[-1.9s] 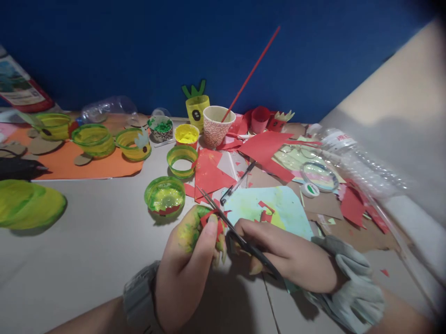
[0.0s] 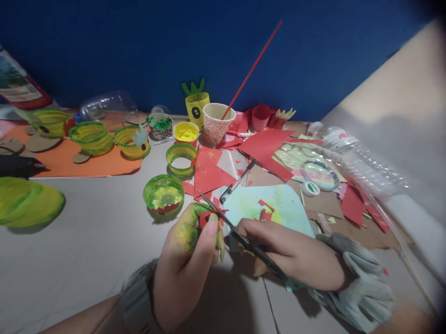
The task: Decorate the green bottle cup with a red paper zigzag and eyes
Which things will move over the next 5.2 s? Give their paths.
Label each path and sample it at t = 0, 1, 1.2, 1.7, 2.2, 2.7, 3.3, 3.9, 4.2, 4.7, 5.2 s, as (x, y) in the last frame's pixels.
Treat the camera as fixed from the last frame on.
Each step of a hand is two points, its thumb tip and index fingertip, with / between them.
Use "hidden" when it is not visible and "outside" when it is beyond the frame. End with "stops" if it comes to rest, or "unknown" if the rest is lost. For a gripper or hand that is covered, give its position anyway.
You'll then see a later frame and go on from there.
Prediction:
right hand: (244, 252)/(255, 254) (244, 249)/(256, 253) (243, 252)/(256, 253) (247, 255)/(258, 252) (250, 253)/(260, 252) (248, 254)/(261, 253) (246, 254)/(259, 255) (248, 254)/(261, 256) (248, 256)/(260, 255) (246, 259)/(258, 254) (248, 266)/(260, 254)

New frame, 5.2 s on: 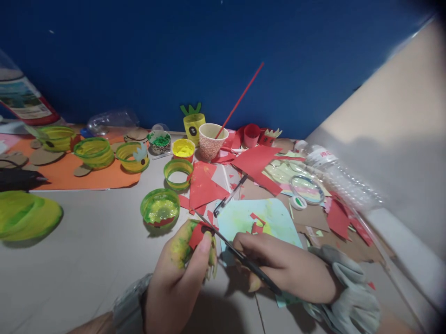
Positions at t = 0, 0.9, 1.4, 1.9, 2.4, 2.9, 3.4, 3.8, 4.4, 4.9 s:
left hand: (206, 235)/(210, 256) (210, 230)/(207, 252) (205, 230)/(205, 249) (202, 231)/(205, 248) (209, 231)/(203, 255) (212, 231)/(205, 256) (212, 232)/(207, 255) (207, 232)/(204, 258) (204, 233)/(202, 258) (204, 232)/(206, 255)
right hand: (238, 280)/(250, 268) (238, 273)/(251, 270) (240, 270)/(252, 268) (238, 269)/(251, 269) (238, 268)/(251, 269) (238, 271)/(250, 269) (241, 270)/(250, 269) (236, 266)/(250, 272) (234, 266)/(251, 272) (240, 264)/(251, 270)

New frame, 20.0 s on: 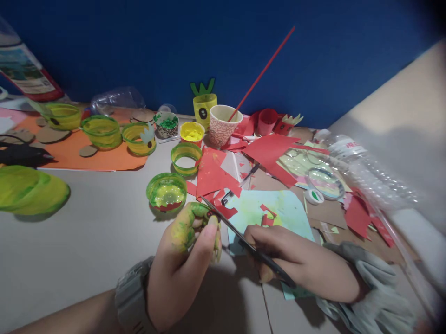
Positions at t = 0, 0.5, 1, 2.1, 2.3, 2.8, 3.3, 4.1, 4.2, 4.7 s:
left hand: (211, 219)/(213, 238) (210, 217)/(211, 240) (211, 218)/(212, 239) (210, 218)/(211, 224) (211, 218)/(212, 243) stops

